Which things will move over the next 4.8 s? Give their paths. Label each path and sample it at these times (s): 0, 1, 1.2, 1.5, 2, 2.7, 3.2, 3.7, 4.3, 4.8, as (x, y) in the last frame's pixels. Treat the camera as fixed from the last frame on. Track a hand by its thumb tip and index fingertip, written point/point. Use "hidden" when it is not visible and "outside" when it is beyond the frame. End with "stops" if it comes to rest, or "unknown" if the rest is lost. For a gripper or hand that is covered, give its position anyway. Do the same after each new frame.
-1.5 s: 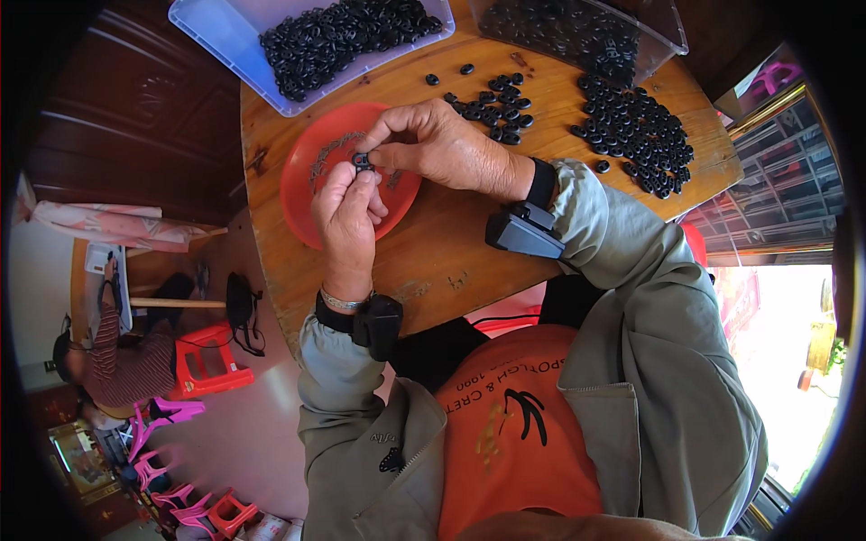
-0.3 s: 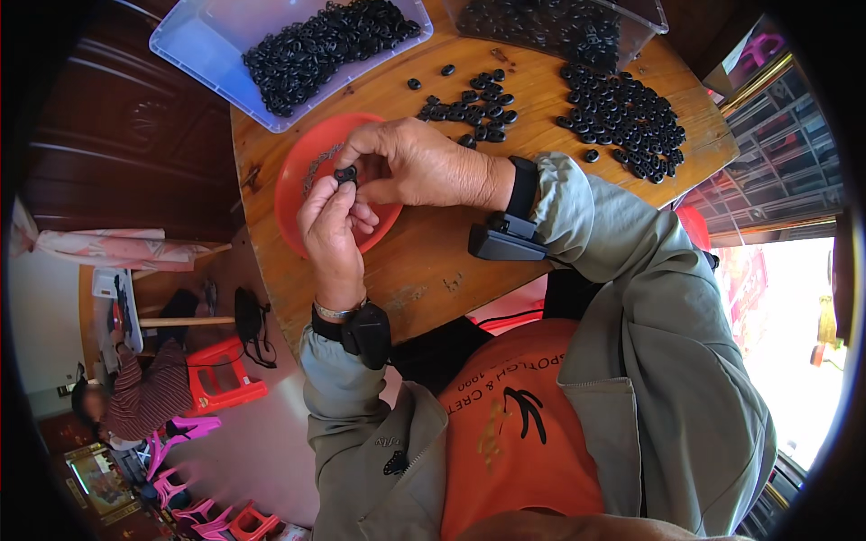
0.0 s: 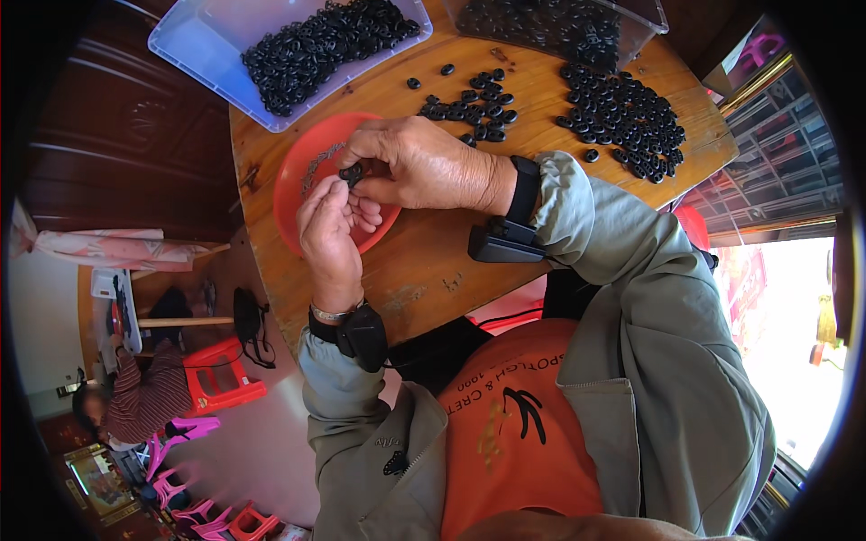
right hand: (364, 187)/(354, 167) (366, 195)/(341, 178) (366, 195)/(341, 177) (365, 196)/(340, 175) (366, 199)/(347, 182) (362, 197)/(337, 169) (361, 203)/(340, 181) (362, 201)/(342, 180) (420, 35)/(409, 17) (440, 71)/(436, 66)

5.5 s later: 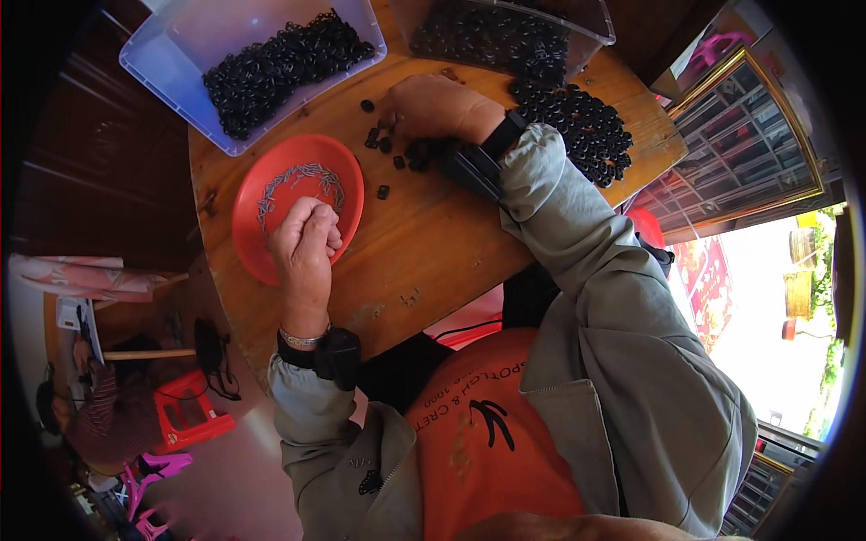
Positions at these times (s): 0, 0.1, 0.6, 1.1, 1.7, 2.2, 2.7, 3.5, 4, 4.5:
small black plastic piece: hidden hidden (346, 145) (317, 203) (301, 202) (265, 203) (286, 213) (265, 189) (278, 188) (269, 190)
left hand: (321, 206)/(333, 221) (321, 206)/(333, 221) (319, 205)/(330, 217) (326, 203)/(331, 214) (300, 202)/(313, 211) (269, 207)/(283, 208) (280, 215)/(297, 218) (267, 191)/(279, 201) (279, 193)/(293, 202) (271, 194)/(284, 202)
right hand: (401, 137)/(391, 125) (403, 136)/(393, 126) (354, 148)/(343, 143) (328, 200)/(319, 198) (362, 137)/(359, 133) (328, 204)/(324, 189) (325, 184)/(323, 181) (310, 176)/(300, 175) (307, 170)/(295, 169) (307, 170)/(303, 170)

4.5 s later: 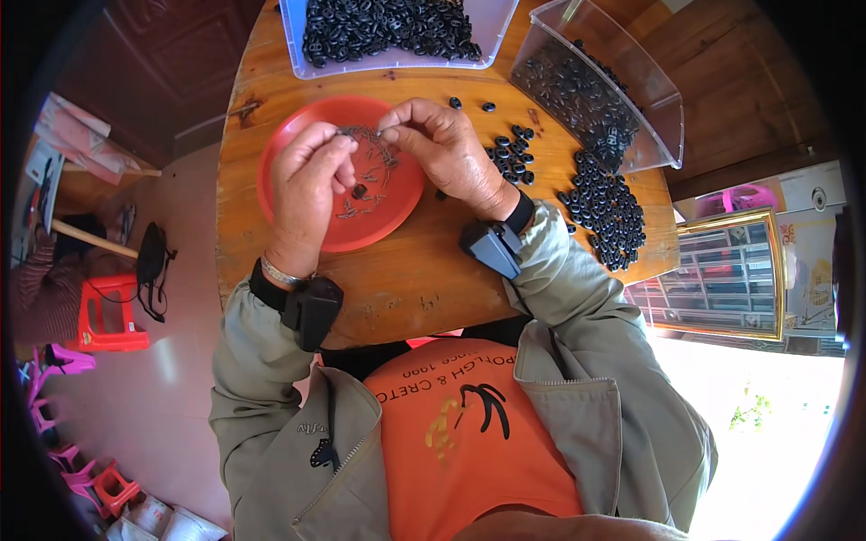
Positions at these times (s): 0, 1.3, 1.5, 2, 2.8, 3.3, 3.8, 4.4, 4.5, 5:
small black plastic piece: (345, 133) (369, 147) (370, 146) (369, 146) (352, 138) (362, 144) (364, 145) (354, 144) (334, 130) (307, 120)
left hand: (346, 138)/(353, 153) (365, 149)/(368, 166) (366, 151)/(369, 168) (366, 151)/(370, 166) (353, 141)/(359, 157) (358, 145)/(367, 164) (361, 149)/(369, 165) (350, 144)/(360, 160) (329, 132)/(341, 147) (303, 122)/(317, 133)
right hand: (388, 135)/(382, 132) (381, 151)/(369, 139) (382, 150)/(370, 138) (385, 151)/(369, 142) (383, 148)/(371, 145) (382, 140)/(371, 142) (374, 146)/(364, 148) (372, 151)/(359, 147) (376, 145)/(366, 140) (384, 151)/(377, 142)

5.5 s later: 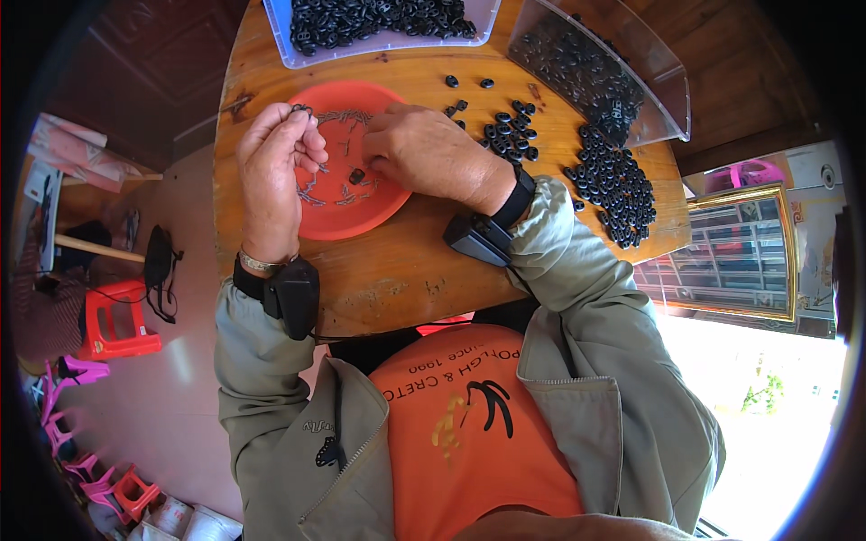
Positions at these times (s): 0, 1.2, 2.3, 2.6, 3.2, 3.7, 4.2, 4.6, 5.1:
small black plastic piece: (300, 108) (334, 119) (336, 125) (311, 110) (301, 116) (301, 117) hidden hidden hidden
left hand: (296, 112)/(312, 123) (324, 120)/(341, 134) (330, 126)/(343, 138) (300, 114)/(315, 123) (296, 119)/(311, 122) (295, 118)/(309, 125) (259, 120)/(271, 122) (232, 118)/(247, 120) (213, 123)/(223, 126)
right hand: (378, 162)/(377, 157) (356, 136)/(349, 133) (362, 147)/(359, 147) (402, 94)/(402, 100) (681, 147)/(677, 148) (671, 169)/(669, 171) (657, 172)/(656, 173) (656, 173)/(656, 171) (650, 145)/(649, 137)

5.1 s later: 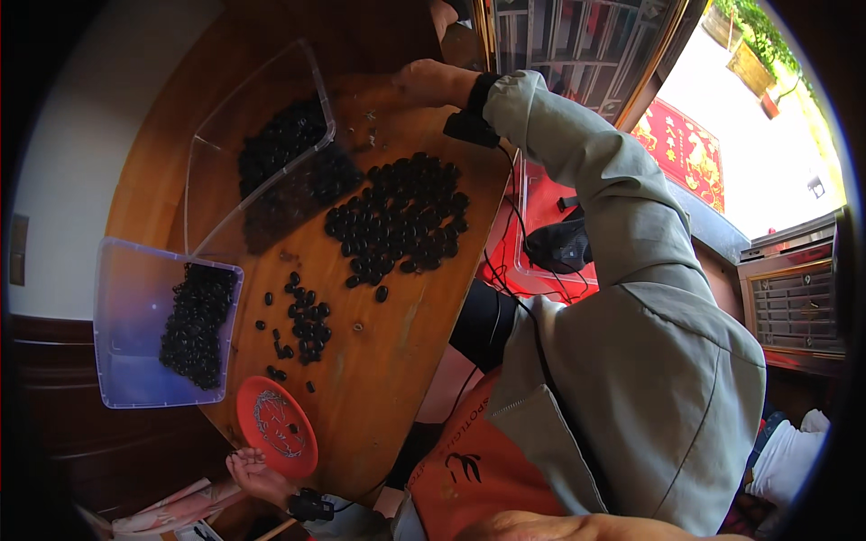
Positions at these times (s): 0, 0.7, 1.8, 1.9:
right hand: (408, 93)/(400, 88) (356, 97)/(351, 96) (404, 83)/(403, 82) (403, 89)/(402, 87)

